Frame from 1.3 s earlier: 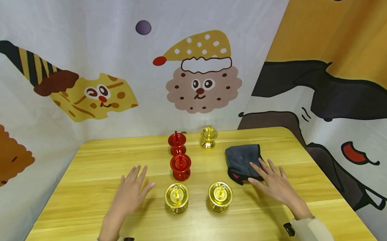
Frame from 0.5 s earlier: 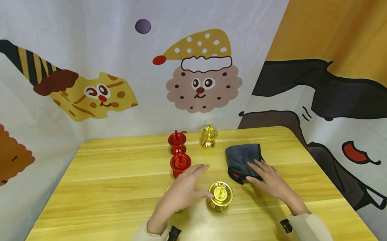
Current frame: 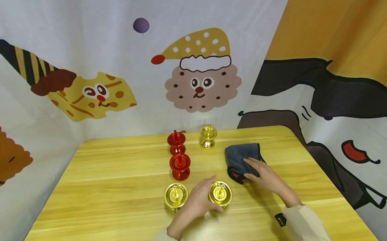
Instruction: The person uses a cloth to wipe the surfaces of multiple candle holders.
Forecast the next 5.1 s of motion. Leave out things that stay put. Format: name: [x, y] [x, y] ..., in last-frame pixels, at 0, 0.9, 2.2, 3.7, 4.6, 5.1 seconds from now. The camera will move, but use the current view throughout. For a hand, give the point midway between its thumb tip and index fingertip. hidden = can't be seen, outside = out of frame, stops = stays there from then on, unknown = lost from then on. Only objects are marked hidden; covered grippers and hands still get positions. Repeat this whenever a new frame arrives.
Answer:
dark gray and pink cloth: [242, 161] [244, 162] [230, 181] [232, 188] [232, 186] [232, 189]
gold candle holder: [220, 195] [221, 194] [214, 178] [218, 183] stops
left hand: [220, 192] [222, 194] [219, 178] [223, 181] stops
right hand: [246, 168] [237, 163] [229, 173] [232, 180] [228, 179] [228, 183]

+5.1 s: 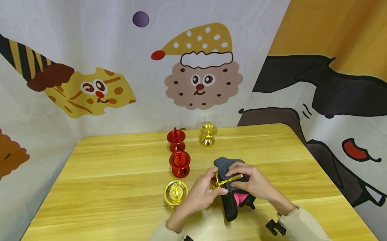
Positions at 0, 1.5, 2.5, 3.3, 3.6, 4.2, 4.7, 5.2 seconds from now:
gold candle holder: [218, 183] [219, 183] [216, 176] [217, 177] [215, 175] [212, 173] [217, 178] [213, 174]
left hand: [224, 179] [224, 180] [219, 174] [220, 175] [220, 174] [218, 172] stops

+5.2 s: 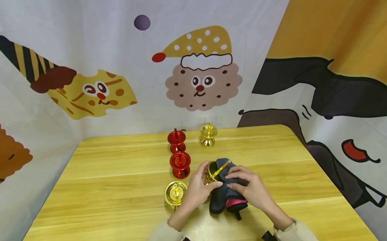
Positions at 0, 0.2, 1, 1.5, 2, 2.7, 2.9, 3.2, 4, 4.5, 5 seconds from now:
dark gray and pink cloth: [227, 188] [224, 189] [225, 185] [226, 186] [233, 180] [230, 182] [228, 184] [228, 184] [229, 185] stops
gold candle holder: [213, 174] [212, 173] [213, 173] [212, 174] [216, 175] [215, 165] [216, 165] [216, 165] [216, 168] [220, 170] [216, 170]
left hand: [217, 172] [216, 172] [215, 172] [217, 172] [215, 168] [211, 157] [217, 164] [217, 170] [221, 175] stops
right hand: [228, 183] [225, 184] [229, 179] [228, 182] [237, 174] [236, 178] [235, 176] [234, 173] [230, 174] [233, 174] [227, 179]

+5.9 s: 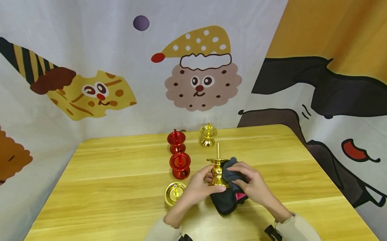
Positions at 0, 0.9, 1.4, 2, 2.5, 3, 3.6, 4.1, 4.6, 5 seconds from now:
dark gray and pink cloth: [230, 187] [231, 188] [234, 190] [233, 187] [235, 189] [237, 189] [256, 172] [254, 173] [251, 175] [248, 176]
gold candle holder: [218, 171] [217, 173] [221, 172] [217, 175] [221, 176] [220, 177] [220, 190] stops
left hand: [222, 177] [220, 178] [220, 178] [221, 181] [217, 172] [216, 171] [218, 186] [219, 189] [212, 167] [214, 151]
right hand: [231, 176] [229, 179] [235, 178] [231, 180] [235, 179] [241, 179] [267, 162] [265, 164] [261, 166] [256, 169]

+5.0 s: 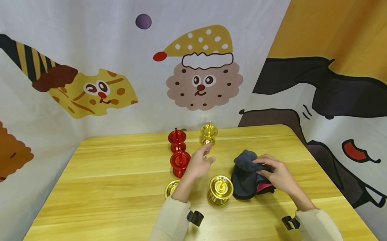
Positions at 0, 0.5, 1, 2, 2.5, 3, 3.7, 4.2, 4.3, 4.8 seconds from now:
dark gray and pink cloth: [249, 175] [248, 176] [247, 176] [247, 177] [247, 177] [248, 171] [240, 150] [234, 155] stops
gold candle holder: [209, 135] [209, 135] [210, 134] [209, 140] [211, 135] [218, 136] [222, 150] [221, 151] [222, 151] [221, 154]
left hand: [215, 150] [212, 138] [207, 136] [205, 138] [207, 132] [214, 134] [217, 148] [217, 149] [218, 150] [220, 152]
right hand: [257, 168] [255, 170] [254, 172] [254, 172] [255, 172] [257, 163] [250, 143] [233, 150] [231, 151] [227, 155]

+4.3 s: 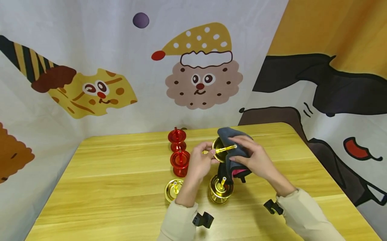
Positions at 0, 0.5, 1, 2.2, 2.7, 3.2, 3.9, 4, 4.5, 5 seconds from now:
dark gray and pink cloth: [233, 154] [232, 156] [232, 157] [240, 156] [234, 157] [234, 158] [244, 153] [239, 156] [235, 154] [234, 156]
right hand: [231, 150] [226, 154] [228, 154] [238, 148] [228, 156] [229, 157] [249, 145] [244, 149] [238, 157] [234, 156]

